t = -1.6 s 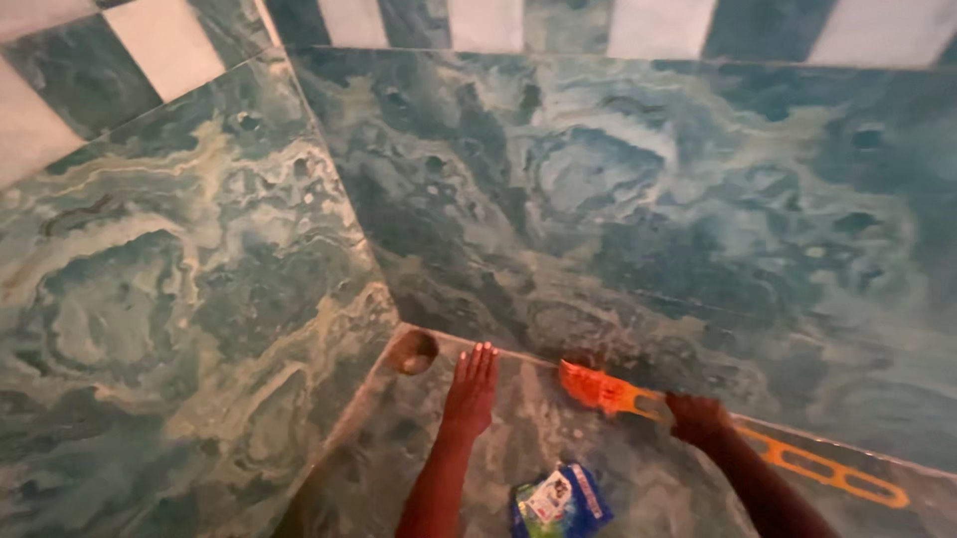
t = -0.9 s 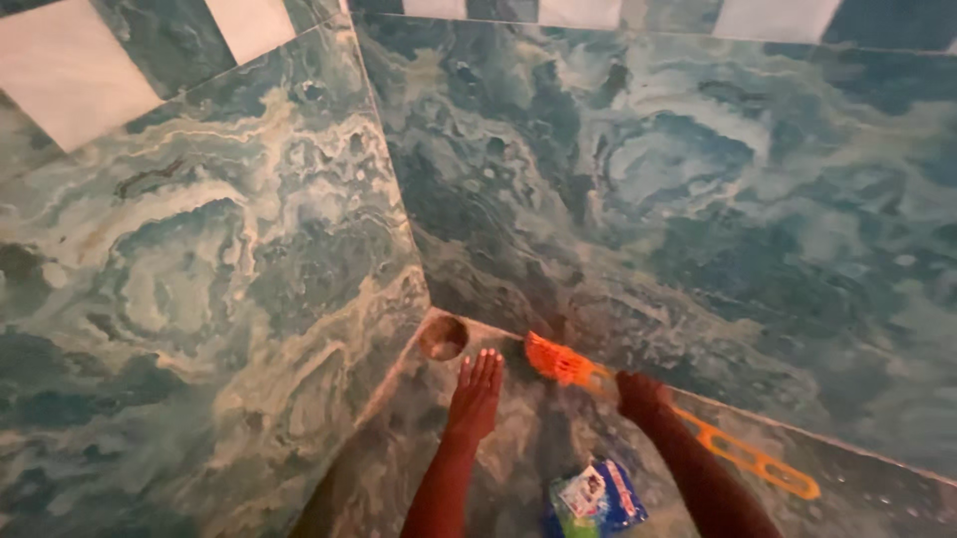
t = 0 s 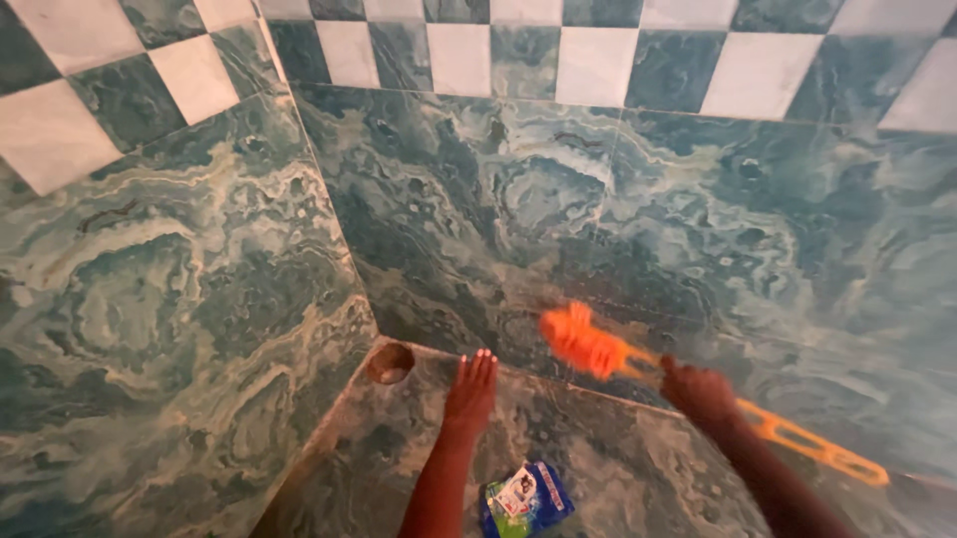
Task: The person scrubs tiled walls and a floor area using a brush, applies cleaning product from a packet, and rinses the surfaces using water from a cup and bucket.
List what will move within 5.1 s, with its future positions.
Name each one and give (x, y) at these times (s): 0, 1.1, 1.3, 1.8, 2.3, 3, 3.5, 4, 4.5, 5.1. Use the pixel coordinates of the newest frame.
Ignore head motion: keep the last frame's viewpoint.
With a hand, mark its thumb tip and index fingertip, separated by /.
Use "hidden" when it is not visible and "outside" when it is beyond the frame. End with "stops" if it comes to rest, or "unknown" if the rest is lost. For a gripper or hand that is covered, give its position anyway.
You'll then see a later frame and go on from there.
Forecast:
orange long-handled scrub brush: (703, 395) (626, 409) (618, 365) (699, 408) (711, 358) (738, 357) (793, 386) (815, 435) (840, 383) (796, 358)
left hand: (488, 384)/(492, 354) (457, 410)/(466, 370) (454, 404)/(462, 366) (488, 395)/(495, 360) (521, 390)/(531, 354) (533, 394)/(543, 354) (545, 389)/(558, 353) (568, 399)/(586, 359) (569, 405)/(592, 365) (565, 398)/(582, 361)
right hand: (667, 379)/(670, 364) (587, 389)/(584, 373) (587, 347)/(588, 336) (652, 389)/(643, 362) (678, 349)/(688, 334) (701, 349)/(714, 329) (746, 374)/(747, 354) (759, 418)/(755, 390) (791, 374)/(804, 353) (749, 345)/(754, 329)

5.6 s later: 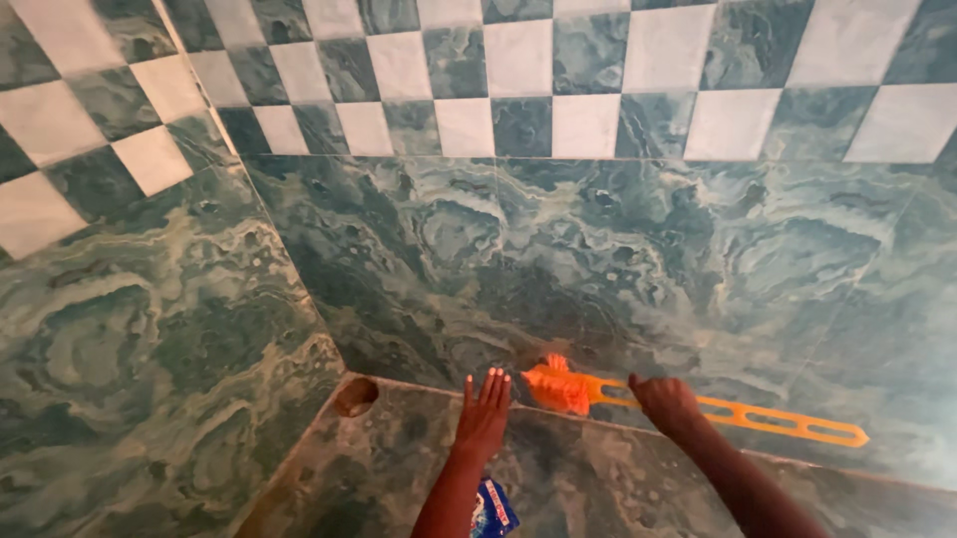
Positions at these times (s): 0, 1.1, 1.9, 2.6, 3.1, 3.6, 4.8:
orange long-handled scrub brush: (685, 405) (611, 383) (606, 384) (569, 383) (530, 355) (530, 380) (610, 364)
left hand: (495, 414)/(506, 377) (444, 413)/(449, 371) (431, 411)/(433, 373) (416, 414)/(417, 375) (410, 428)/(413, 388) (396, 434)/(396, 394) (528, 475)/(551, 435)
right hand: (643, 391)/(633, 369) (571, 368)/(578, 368) (565, 374)/(544, 342) (542, 375)/(511, 349) (508, 350)/(488, 321) (493, 373)/(482, 343) (578, 369)/(565, 330)

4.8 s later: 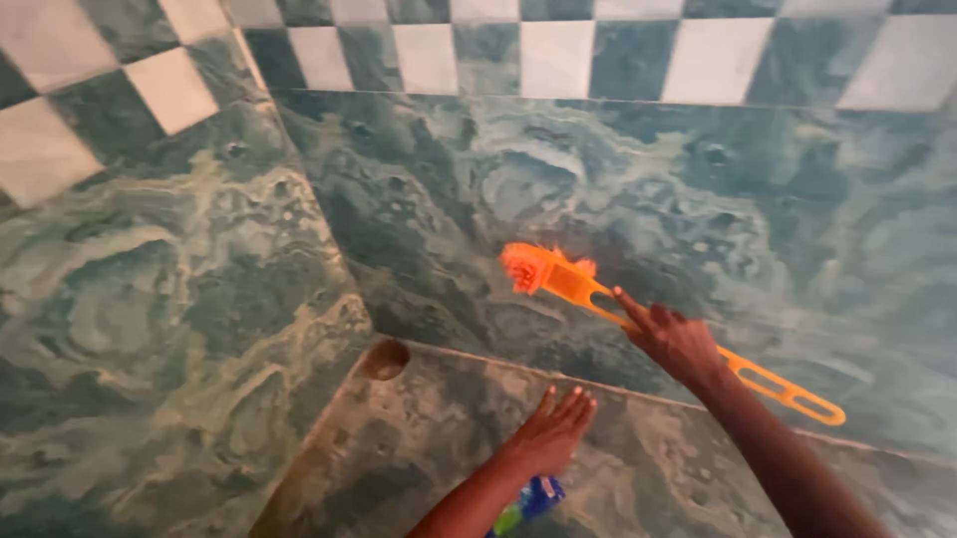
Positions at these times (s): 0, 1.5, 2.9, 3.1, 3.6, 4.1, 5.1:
orange long-handled scrub brush: (667, 332) (807, 363) (733, 351) (713, 369) (711, 411) (696, 411) (691, 440)
green plastic mug: hidden (643, 431) (513, 185) (514, 180) (521, 206) (544, 251) (775, 344)
left hand: (567, 440)/(592, 402) (657, 394)/(674, 375) (586, 173)/(579, 168) (586, 180)/(579, 173) (594, 221)/(587, 209) (598, 241)/(593, 238) (780, 295)/(794, 287)
right hand: (628, 336)/(619, 294) (740, 362)/(720, 320) (672, 359)/(654, 315) (661, 373)/(645, 332) (658, 415)/(646, 374) (651, 416)/(646, 381) (848, 333)/(843, 288)

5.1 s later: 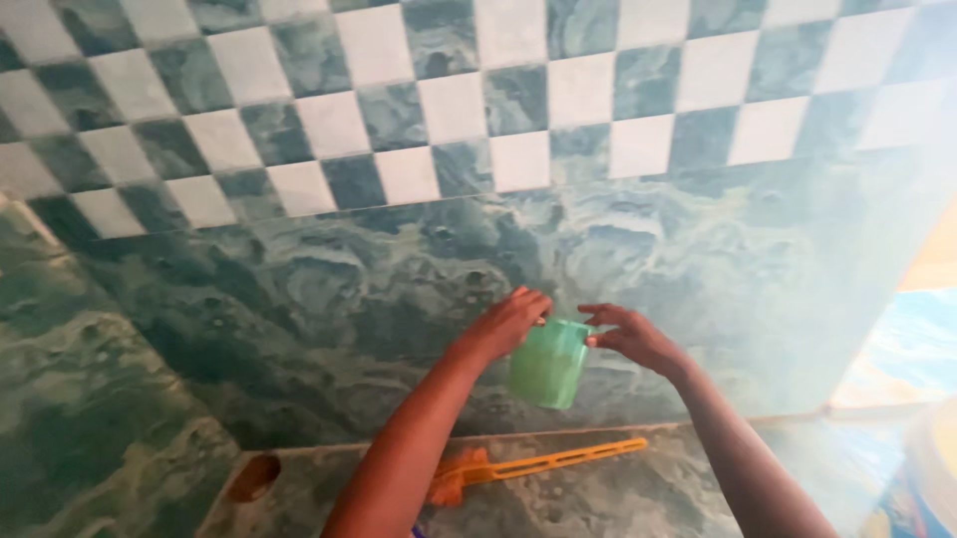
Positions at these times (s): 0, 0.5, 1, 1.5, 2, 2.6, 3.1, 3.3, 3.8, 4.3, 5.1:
green plastic mug: (549, 363) (776, 359) outside outside outside outside (883, 342) (772, 294) (620, 245) (532, 246) (385, 242)
left hand: (538, 325)/(543, 316) (732, 317)/(741, 307) outside outside (935, 485)/(942, 439) (785, 410)/(785, 363) (616, 349)/(609, 302) (556, 338)/(550, 289) (474, 345)/(468, 297) (419, 370)/(406, 326) (376, 383)/(351, 344)
right hand: (588, 339)/(583, 308) (817, 351)/(822, 334) outside outside outside outside (921, 308)/(907, 307) (789, 250)/(781, 250) (607, 197)/(607, 188) (505, 193)/(511, 186) (351, 189)/(360, 183)

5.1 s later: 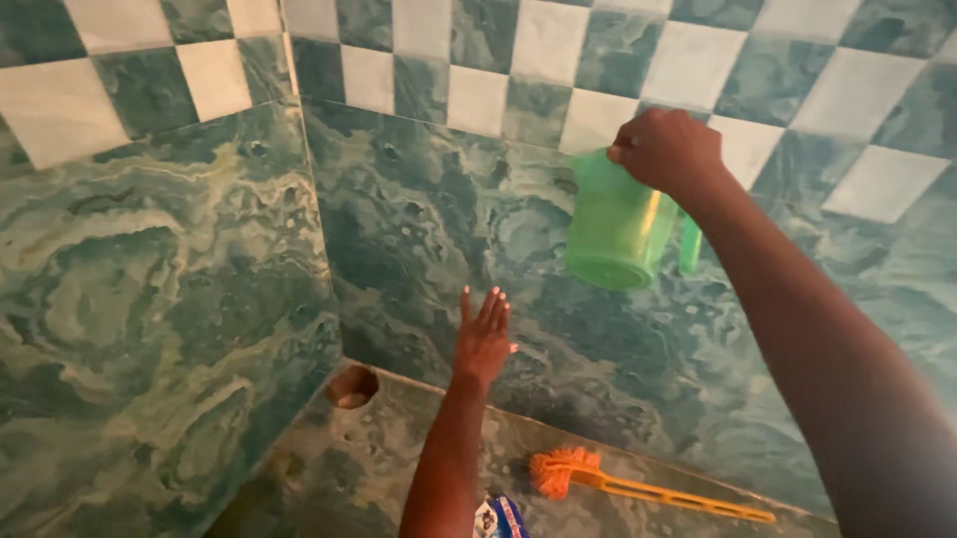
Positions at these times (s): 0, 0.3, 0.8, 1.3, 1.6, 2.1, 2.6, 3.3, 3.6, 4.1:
green plastic mug: (621, 221) (568, 214) (483, 206) (428, 203) (412, 194) (501, 210) (670, 245) (882, 342) (931, 377) outside
left hand: (515, 350)/(505, 303) (500, 344)/(491, 297) (439, 334)/(433, 289) (408, 343)/(403, 304) (399, 336)/(402, 303) (434, 319)/(438, 294) (548, 348)/(568, 308) (639, 395)/(665, 358) (649, 410)/(680, 379) (660, 440)/(695, 409)
right hand: (614, 155)/(620, 151) (560, 152)/(568, 145) (479, 143)/(486, 138) (431, 141)/(439, 135) (425, 136)/(432, 131) (514, 149)/(520, 143) (682, 177)/(686, 170) (900, 275)/(901, 268) (955, 312)/(949, 304) outside

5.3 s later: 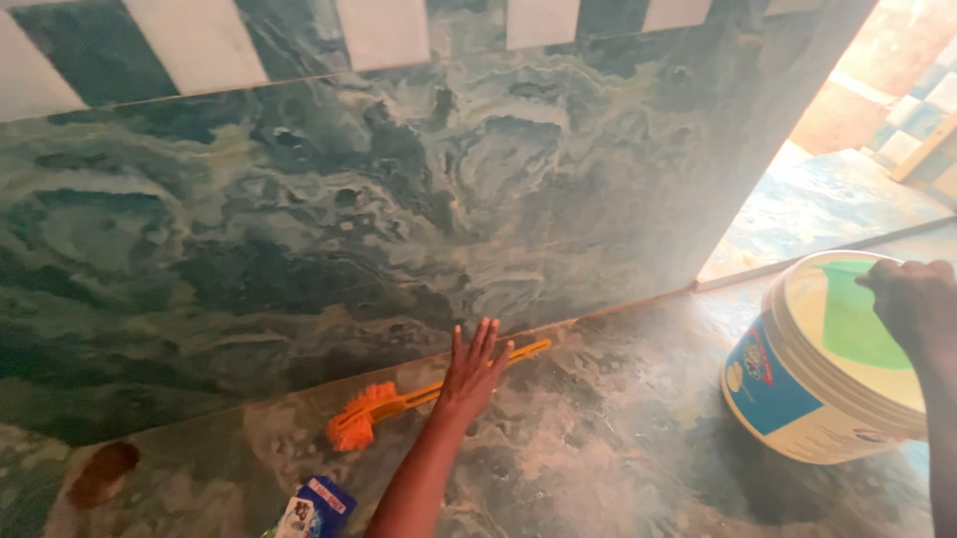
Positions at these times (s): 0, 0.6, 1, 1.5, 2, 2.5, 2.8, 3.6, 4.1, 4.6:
orange long-handled scrub brush: (431, 393) (431, 393) (431, 393) (431, 393) (431, 393) (431, 393) (441, 378) (445, 370) (379, 449) (476, 347)
green plastic mug: (864, 314) (857, 356) (847, 339) (859, 302) (628, 300) (431, 390) (382, 447) outside stops
blue detergent packet: (313, 511) (313, 511) (313, 511) (313, 511) (313, 511) (313, 511) (313, 511) (313, 511) outside outside
left hand: (490, 380)/(512, 339) (618, 337)/(660, 312) (671, 325)/(717, 306) (626, 308)/(670, 287) (563, 329)/(576, 259) (446, 432)/(431, 425) (393, 493)/(392, 493) outside outside (273, 515)/(264, 488)
right hand: (870, 277)/(877, 281) (822, 355)/(817, 341) (827, 364)/(818, 363) (863, 306)/(850, 300) (642, 313)/(636, 310) (456, 412)/(445, 403) (434, 392)/(413, 380) (431, 381)/(393, 371) (359, 459)/(320, 443) (446, 362)/(417, 353)

